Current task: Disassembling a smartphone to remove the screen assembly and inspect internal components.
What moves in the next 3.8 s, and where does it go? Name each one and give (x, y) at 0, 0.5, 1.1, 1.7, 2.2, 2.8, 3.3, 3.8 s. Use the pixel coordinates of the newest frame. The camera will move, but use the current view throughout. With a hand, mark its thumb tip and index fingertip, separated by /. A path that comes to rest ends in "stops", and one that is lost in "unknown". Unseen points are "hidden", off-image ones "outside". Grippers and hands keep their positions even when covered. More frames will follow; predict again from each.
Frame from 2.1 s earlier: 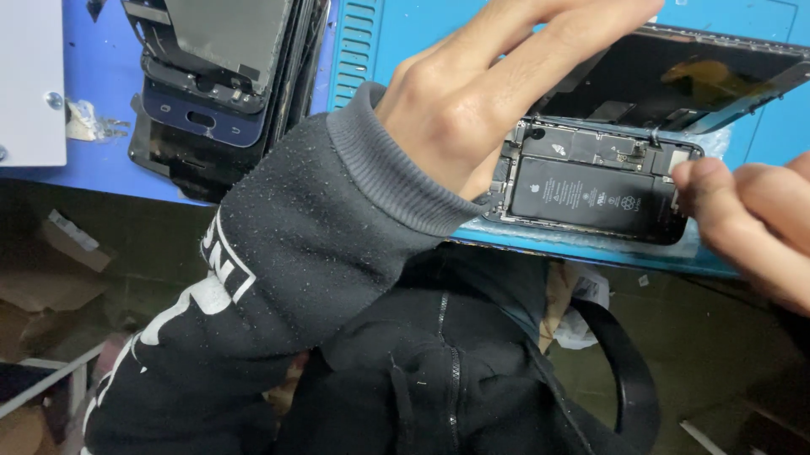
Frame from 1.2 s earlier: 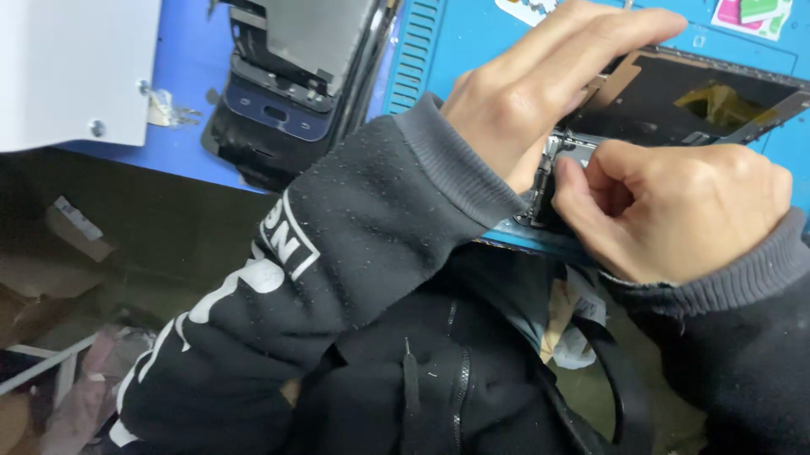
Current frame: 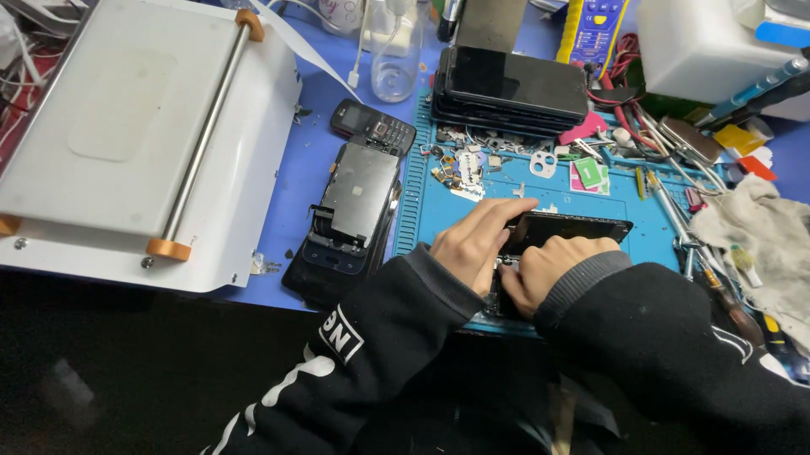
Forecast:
phone screen assembly with yellow tape: (567, 230) (566, 228) (568, 224) (567, 224) (568, 226) (568, 230) (548, 246) (550, 260)
left hand: (498, 237)/(529, 200) (501, 235)/(531, 200) (506, 235)/(532, 196) (508, 233)/(529, 197) (502, 242)/(535, 203) (506, 244)/(535, 207) (484, 253)/(517, 223) (511, 271)/(521, 235)
right hand: (506, 271)/(553, 296) (507, 266)/(554, 291) (506, 261)/(554, 287) (500, 265)/(556, 284) (505, 264)/(554, 280) (502, 270)/(548, 272) (530, 318)/(588, 341) (516, 304)/(575, 326)

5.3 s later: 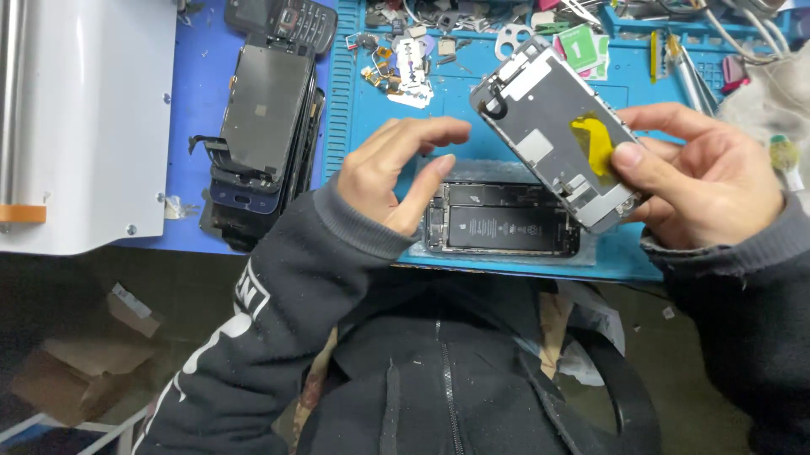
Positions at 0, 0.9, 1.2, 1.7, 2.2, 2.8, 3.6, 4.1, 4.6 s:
phone screen assembly with yellow tape: (561, 135) (523, 161) (523, 163) (527, 150) (526, 150) (486, 162) (410, 136) (289, 11) (253, 76)
left hand: (448, 162)/(462, 131) (488, 192)/(485, 205) (488, 196)/(479, 211) (471, 173)/(484, 188) (476, 177)/(483, 185) (470, 191)/(486, 184) (410, 184)/(432, 177) (290, 230)/(224, 165) (319, 174)/(147, 100)
right hand: (629, 153)/(615, 123) (556, 223)/(559, 161) (564, 225)/(564, 163) (574, 212)/(564, 166) (573, 212)/(564, 164) (557, 196)/(538, 127) (459, 227)/(418, 84) (349, 84)/outside (312, 136)/(267, 28)

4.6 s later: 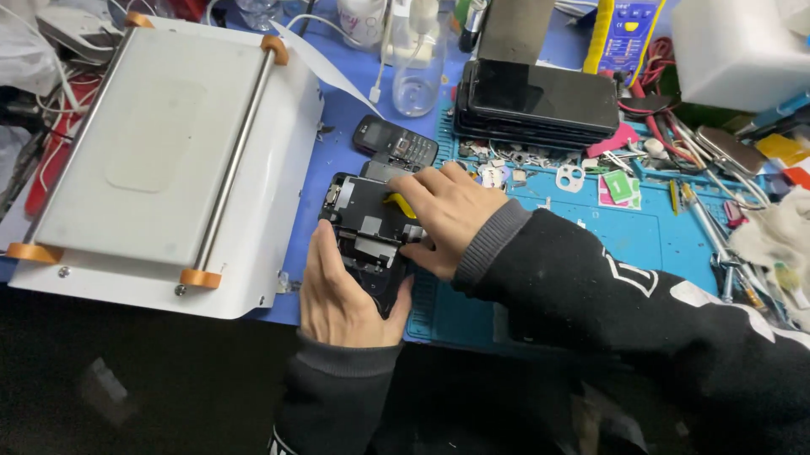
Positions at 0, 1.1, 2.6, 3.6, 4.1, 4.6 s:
phone screen assembly with yellow tape: (376, 209) (416, 180) (443, 185) (455, 287) (459, 301) (456, 299)
stack of spare phone screens: (373, 259) (382, 247) (377, 250) (399, 261) stops
left hand: (411, 284)/(319, 224) (419, 299)/(349, 246) (405, 307)/(384, 297) (464, 381)/(463, 384) (452, 383)/(413, 333) (428, 385)/(386, 350)
right hand: (410, 254)/(395, 180) (450, 233)/(438, 147) (492, 242)/(464, 156) (453, 338)/(490, 268) (441, 339)/(492, 273) (443, 357)/(498, 275)

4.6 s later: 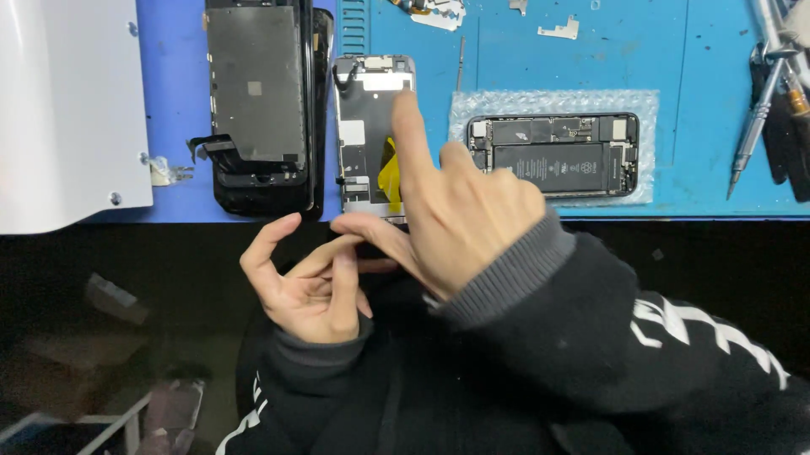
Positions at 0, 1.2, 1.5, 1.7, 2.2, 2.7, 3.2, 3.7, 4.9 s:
phone screen assembly with yellow tape: (376, 136) (327, 140) stops
opened iPhone body with battery: (552, 157) (547, 137) (541, 142) (537, 147) (534, 154) (511, 162) stops
left hand: (349, 253)/(289, 222) (566, 199)/(586, 141) (559, 193)/(587, 133) (557, 194)/(588, 135) (493, 252)/(510, 222) (492, 244)/(513, 227) (484, 225)/(505, 220) stops
right hand: (346, 229)/(416, 90) (616, 220)/(600, 182) (604, 227)/(588, 187) (606, 229)/(586, 188) (640, 229)/(624, 194) (604, 197)/(603, 173) (559, 170)/(557, 152) (561, 168)/(555, 149) (568, 169)/(557, 144)

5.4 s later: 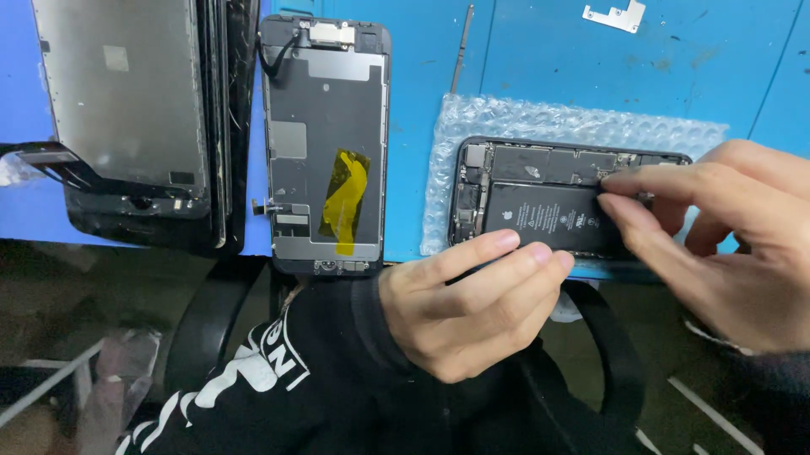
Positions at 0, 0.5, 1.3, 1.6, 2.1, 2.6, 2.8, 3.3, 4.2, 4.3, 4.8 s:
opened iPhone body with battery: (568, 202) (574, 204) (572, 183) (575, 190) (574, 200) (565, 177) stops
left hand: (520, 288)/(556, 276) (537, 283)/(568, 290) (550, 264)/(562, 275) (550, 269)/(563, 280) (542, 273)/(564, 283) (520, 271)/(547, 258) (518, 261)/(546, 254) (521, 254)/(545, 251) (511, 257)/(541, 251) stops
right hand: (613, 209)/(618, 180) (610, 203)/(623, 172) (611, 188)/(612, 150) (607, 199)/(609, 158) (624, 200)/(660, 169) (645, 215)/(643, 176) (644, 224)/(633, 172) (651, 225)/(629, 185) (621, 204)/(608, 168) (621, 204)/(608, 168) (622, 211)/(614, 168)

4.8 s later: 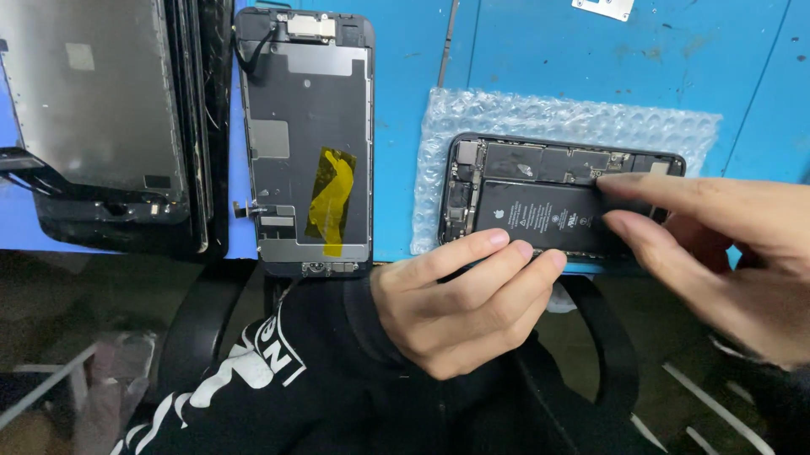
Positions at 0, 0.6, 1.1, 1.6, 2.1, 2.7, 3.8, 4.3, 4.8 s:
right hand: (624, 227)/(616, 184) (626, 223)/(621, 181) (625, 227)/(618, 184) (627, 227)/(618, 182) (622, 219)/(616, 180) (612, 217)/(608, 181) (631, 258)/(639, 186) (622, 261)/(618, 188) (620, 256)/(619, 187)

